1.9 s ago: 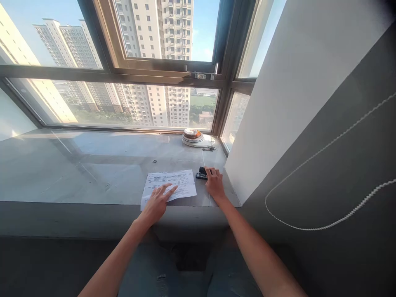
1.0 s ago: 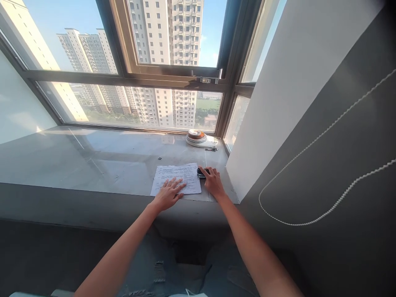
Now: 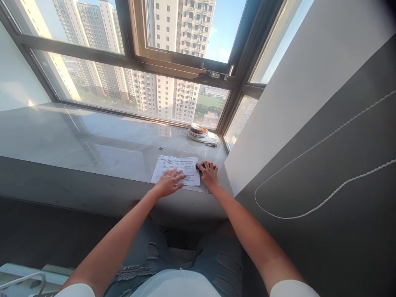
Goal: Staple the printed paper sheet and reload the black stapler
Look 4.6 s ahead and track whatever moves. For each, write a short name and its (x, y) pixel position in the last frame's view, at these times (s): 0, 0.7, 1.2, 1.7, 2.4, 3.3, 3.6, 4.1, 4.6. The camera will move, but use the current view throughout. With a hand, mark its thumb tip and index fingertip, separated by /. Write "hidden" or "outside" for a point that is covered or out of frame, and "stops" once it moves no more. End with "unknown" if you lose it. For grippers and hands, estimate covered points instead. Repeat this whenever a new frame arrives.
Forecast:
black stapler: (201, 167) (213, 165) (187, 164) (184, 168) (184, 168) (185, 166) (176, 163) (184, 167) (182, 165)
left hand: (183, 183)/(187, 175) (183, 184)/(188, 177) (168, 164)/(173, 162) (166, 168)/(168, 162) (148, 155)/(152, 152) (165, 159)/(170, 159) (159, 156)/(168, 158) (169, 159)/(170, 159) (179, 166)/(179, 171)
right hand: (203, 170)/(196, 163) (217, 168)/(217, 160) (192, 169)/(190, 162) (193, 163)/(188, 164) (194, 162)/(190, 165) (186, 167)/(185, 162) (182, 168)/(175, 165) (184, 169)/(184, 164) (178, 167)/(173, 167)

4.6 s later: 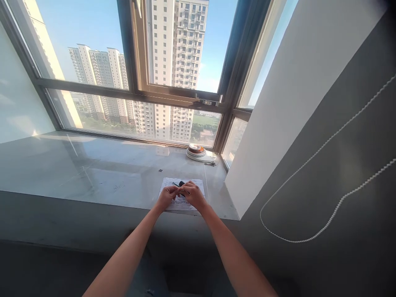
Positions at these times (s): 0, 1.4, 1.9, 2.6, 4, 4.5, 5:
black stapler: (183, 188) (186, 186) (186, 188) (188, 190) (191, 189) (193, 191) (185, 197)
left hand: (181, 189)/(180, 194) (161, 173)/(163, 175) (167, 179)/(170, 180) (174, 186)/(178, 185) (176, 189)/(180, 187) (177, 193)/(182, 184) (178, 196)/(178, 187)
right hand: (180, 191)/(175, 191) (185, 193)/(184, 186) (185, 193)/(184, 187) (185, 194)/(184, 187) (189, 191)/(187, 185) (191, 195)/(189, 189) (184, 201)/(180, 195)

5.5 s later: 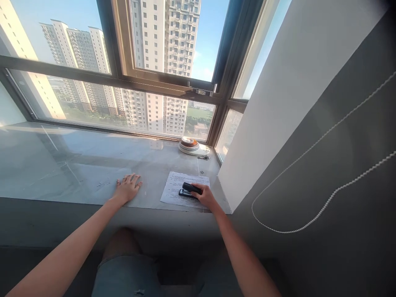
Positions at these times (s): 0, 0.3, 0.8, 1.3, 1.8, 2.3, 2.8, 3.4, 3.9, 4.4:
printed paper sheet: (185, 190) (185, 190) (157, 188) (152, 189) (182, 191) stops
black stapler: (191, 191) (161, 188) (161, 188) (161, 188) (161, 188) (186, 188) (186, 189) (179, 184) (180, 184) (187, 185)
left hand: (141, 182)/(140, 177) (140, 183)/(140, 177) (126, 176)/(130, 172) (123, 176)/(125, 173) (136, 179)/(140, 177) (168, 184)/(171, 181) (163, 179)/(168, 178) (160, 180)/(166, 178) (167, 183)/(167, 180) (180, 182)/(174, 180)
right hand: (190, 193)/(188, 185) (204, 175)/(201, 172) (170, 174)/(172, 167) (163, 174)/(165, 165) (189, 177)/(189, 170) (198, 179)/(192, 180) (195, 181)/(190, 181) (185, 189)/(177, 187) (185, 189)/(177, 186) (182, 190)/(182, 179)

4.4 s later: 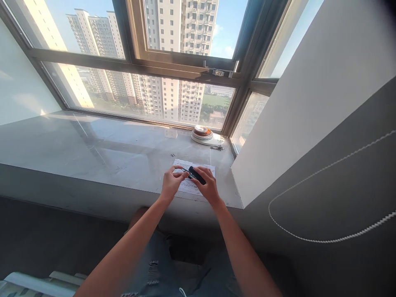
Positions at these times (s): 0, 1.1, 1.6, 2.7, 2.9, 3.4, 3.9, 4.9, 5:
printed paper sheet: (193, 178) (193, 178) (193, 178) (193, 178) (193, 178) (193, 178) (193, 178) (171, 172) (164, 173)
black stapler: (197, 175) (197, 177) (197, 177) (196, 175) (196, 175) (197, 174) (200, 176) (169, 166) (169, 166)
small strip of staples: hidden (215, 159) (216, 157) (216, 157) (216, 157) (216, 157) (216, 157) (178, 152) (175, 151)
small strip of staples: (173, 154) (173, 154) (172, 157) (185, 169) (186, 170) hidden hidden hidden hidden
left hand: (190, 172)/(185, 169) (164, 159)/(169, 155) (171, 160)/(174, 160) (187, 171)/(188, 170) (188, 171)/(189, 171) (185, 175)/(186, 165) (164, 169)/(164, 163) (144, 163)/(148, 160) (144, 163)/(147, 161)
right hand: (191, 179)/(192, 169) (218, 163)/(215, 160) (219, 162)/(215, 158) (195, 178)/(195, 171) (195, 178)/(195, 171) (196, 178)/(195, 171) (199, 180)/(198, 172) (180, 159)/(180, 153) (174, 159)/(174, 153)

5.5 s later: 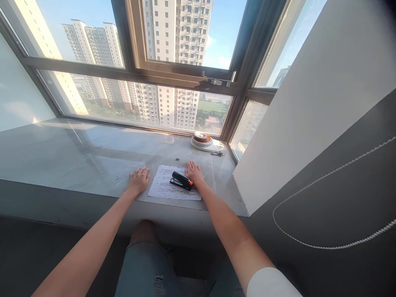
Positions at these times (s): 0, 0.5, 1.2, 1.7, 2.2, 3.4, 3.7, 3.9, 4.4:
printed paper sheet: (174, 183) (184, 188) (187, 186) (187, 186) (187, 186) stops
black stapler: (181, 181) (189, 186) (215, 179) (214, 179) hidden (203, 181) stops
left hand: (149, 174)/(150, 170) (173, 178)/(172, 170) stops
right hand: (186, 170)/(187, 163) (190, 176)/(188, 173) (215, 180)/(215, 175) (212, 180)/(212, 176) unknown

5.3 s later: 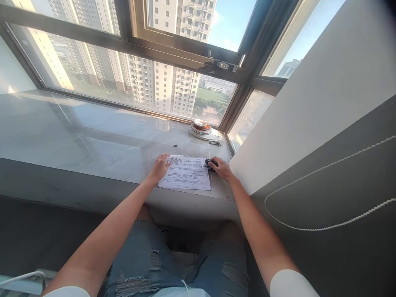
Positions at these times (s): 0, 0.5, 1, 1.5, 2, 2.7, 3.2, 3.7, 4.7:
black stapler: (212, 164) (211, 161) (185, 164) (186, 166) (186, 166) (174, 165) (189, 167) (187, 163) (190, 168)
left hand: (169, 163)/(171, 155) (168, 165)/(170, 161) (167, 166)/(170, 162) (170, 160)/(173, 159) (167, 159)/(171, 159) (168, 158)/(167, 156) (175, 163)/(175, 168) (178, 170)/(177, 174) (167, 156)/(169, 162)
right hand: (211, 161)/(211, 162) (214, 165)/(214, 159) (188, 169)/(187, 163) (197, 164)/(192, 161) (188, 170)/(188, 164) (178, 173)/(170, 171) (189, 169)/(192, 163) (180, 169)/(173, 173) (216, 160)/(217, 158)

